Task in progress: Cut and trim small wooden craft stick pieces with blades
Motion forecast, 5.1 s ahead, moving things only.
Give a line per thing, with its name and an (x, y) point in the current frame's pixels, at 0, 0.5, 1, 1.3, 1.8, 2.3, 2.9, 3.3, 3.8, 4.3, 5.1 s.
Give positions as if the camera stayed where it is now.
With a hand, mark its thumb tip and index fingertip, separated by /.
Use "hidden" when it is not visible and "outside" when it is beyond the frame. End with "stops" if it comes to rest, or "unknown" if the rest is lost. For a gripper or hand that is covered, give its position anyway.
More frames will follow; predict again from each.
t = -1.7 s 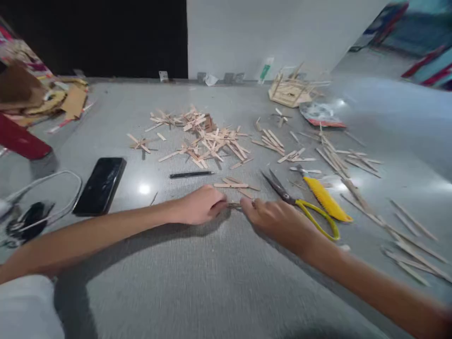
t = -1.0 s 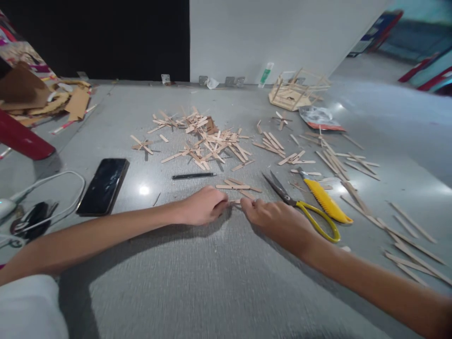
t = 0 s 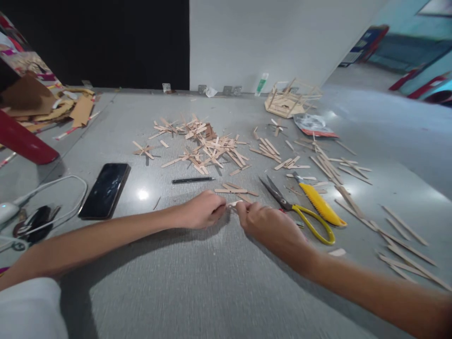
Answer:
wooden craft stick: (233, 204) (231, 205) (233, 203) (262, 203) (255, 205) (253, 217) (247, 213) (243, 200) (243, 196) (249, 199) (250, 200)
slim yellow utility knife: hidden hidden hidden (258, 211) (282, 253) (292, 245) (294, 234) (274, 235) (249, 213) (256, 214) (252, 216)
left hand: (224, 210)/(214, 219) (223, 211)/(214, 220) (222, 210)/(218, 219) (234, 214)/(243, 205) (240, 210)/(231, 225) (228, 217)/(229, 230) (230, 213)/(223, 226) (231, 206)/(222, 221) (232, 208)/(227, 221) (240, 208)/(231, 221) (229, 220)/(233, 223)
right hand: (256, 207)/(250, 215) (257, 203)/(250, 210) (258, 209)/(247, 213) (257, 216)/(259, 231) (256, 222)/(234, 223) (266, 227)/(268, 251) (259, 221)/(274, 235) (249, 210)/(255, 232) (250, 212)/(251, 234) (254, 216)/(262, 234) (254, 218)/(255, 236)

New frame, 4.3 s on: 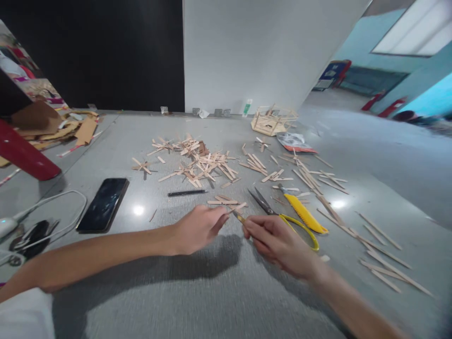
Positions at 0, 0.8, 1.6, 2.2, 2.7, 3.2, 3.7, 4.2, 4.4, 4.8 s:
wooden craft stick: (237, 208) (237, 209) (240, 206) (246, 215) (239, 204) (244, 215) (232, 213) (246, 214) stops
slim yellow utility knife: (242, 221) (239, 223) (240, 219) (255, 222) (240, 218) (252, 223) (241, 217) (281, 251) (283, 256) (287, 264)
left hand: (229, 216)/(221, 229) (220, 228)/(223, 232) (228, 219)/(223, 230) (231, 218)/(226, 234) (223, 229)/(225, 235) (228, 231)/(227, 239) (213, 229)/(220, 236) (226, 220)/(228, 234) (225, 223)/(228, 235) (237, 214)/(228, 239)
right hand: (240, 223)/(249, 240) (239, 224)/(242, 242) (237, 218)/(238, 237) (261, 222)/(265, 241) (236, 220)/(243, 241) (255, 223)/(263, 240) (238, 223)/(257, 237) (264, 227)/(238, 233) (264, 232)/(237, 239) (266, 233)/(228, 240)

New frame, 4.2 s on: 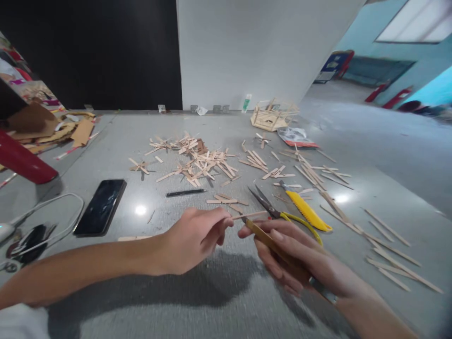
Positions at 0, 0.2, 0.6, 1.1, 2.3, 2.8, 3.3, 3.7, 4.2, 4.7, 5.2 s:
wooden craft stick: (245, 216) (245, 216) (244, 215) (234, 216) (224, 215) (224, 214) (224, 214) (223, 214) (224, 208) (221, 209) (216, 203)
slim yellow utility knife: (282, 255) (284, 260) (288, 269) (255, 243) (229, 220) (228, 219) (223, 217) (227, 218) (230, 213) (229, 219) (244, 221)
left hand: (224, 222)/(226, 237) (223, 225)/(226, 238) (236, 216)/(226, 242) (223, 220)/(220, 234) (222, 219)/(208, 233) (221, 216)/(208, 232) (222, 214)/(208, 232) (221, 216)/(209, 232) (220, 214)/(210, 228) (221, 212)/(212, 228) (216, 210)/(209, 224)
right hand: (264, 229)/(237, 236) (263, 235)/(236, 242) (266, 236)/(227, 243) (241, 240)/(240, 247) (248, 225)/(235, 218) (245, 219)/(239, 219) (241, 222)/(236, 223) (244, 220)/(236, 219) (244, 211)/(238, 214) (252, 233)/(237, 219) (263, 233)/(252, 223)

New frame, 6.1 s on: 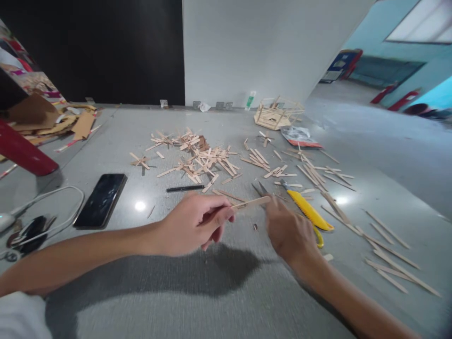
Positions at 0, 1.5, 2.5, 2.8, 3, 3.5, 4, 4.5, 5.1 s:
wooden craft stick: (244, 204) (222, 222) stops
left hand: (232, 211)/(229, 228) (215, 222)/(204, 230) (216, 220)/(206, 231) (218, 222)/(204, 232) (218, 222)/(206, 232) stops
right hand: (274, 209)/(265, 201) (253, 235)/(236, 227) (256, 232)/(234, 220) (260, 237)/(229, 223) (259, 232)/(233, 222) (263, 233)/(236, 223) (255, 225)/(240, 227) (258, 225)/(235, 219) (261, 230)/(237, 222)

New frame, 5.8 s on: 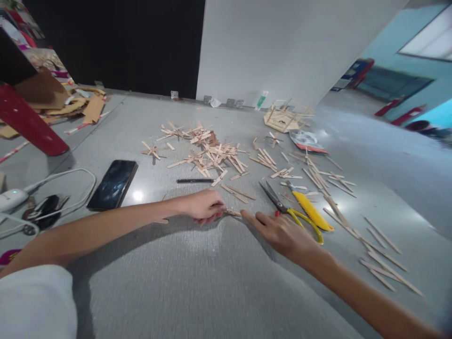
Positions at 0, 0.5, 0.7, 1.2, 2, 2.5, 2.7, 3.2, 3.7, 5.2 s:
wooden craft stick: (232, 214) (229, 212) (232, 213) (231, 212) (268, 215) (253, 202) (252, 203) (249, 196) (240, 204) (262, 221)
slim yellow utility knife: hidden hidden hidden hidden (263, 234) (264, 219) (252, 221) (252, 212) (252, 214) (260, 229)
left hand: (228, 211)/(213, 221) (226, 213)/(214, 220) (226, 211)/(214, 220) (226, 212)/(215, 219) (250, 220)/(246, 212) (241, 206)/(234, 220) (239, 208)/(232, 219) (233, 204)/(229, 215) (225, 215)/(233, 218) (240, 224)/(243, 221)
right hand: (267, 220)/(243, 212) (259, 220)/(248, 224) (264, 219)/(243, 211) (259, 217)/(246, 217) (255, 236)/(255, 254) (264, 224)/(266, 243) (250, 224)/(247, 243) (246, 216)/(252, 234) (248, 219)/(256, 237) (255, 231)/(266, 250)

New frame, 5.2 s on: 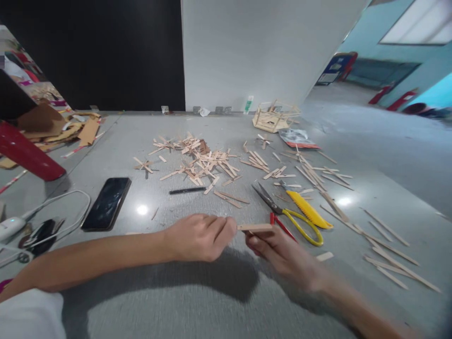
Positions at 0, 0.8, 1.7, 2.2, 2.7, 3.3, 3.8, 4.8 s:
wooden craft stick: (249, 227) (245, 221) (244, 215) (246, 220) (233, 219) (245, 221) (238, 210) (247, 221)
slim yellow utility knife: (249, 234) (248, 229) (284, 254) (282, 245) (246, 227) (252, 228) (238, 220) (293, 259)
left hand: (226, 231)/(231, 228) (223, 227)/(227, 230) (233, 223)/(228, 238) (228, 228)/(228, 241) (227, 229)/(224, 239) (229, 228)/(228, 239) (229, 222)/(222, 234) (241, 223)/(236, 245)
right hand: (243, 238)/(258, 256) (244, 233)/(264, 253) (251, 228)/(260, 249) (257, 226)/(271, 246) (245, 225)/(254, 247) (249, 227)/(266, 246) (236, 220)/(243, 243) (254, 230)/(255, 252)

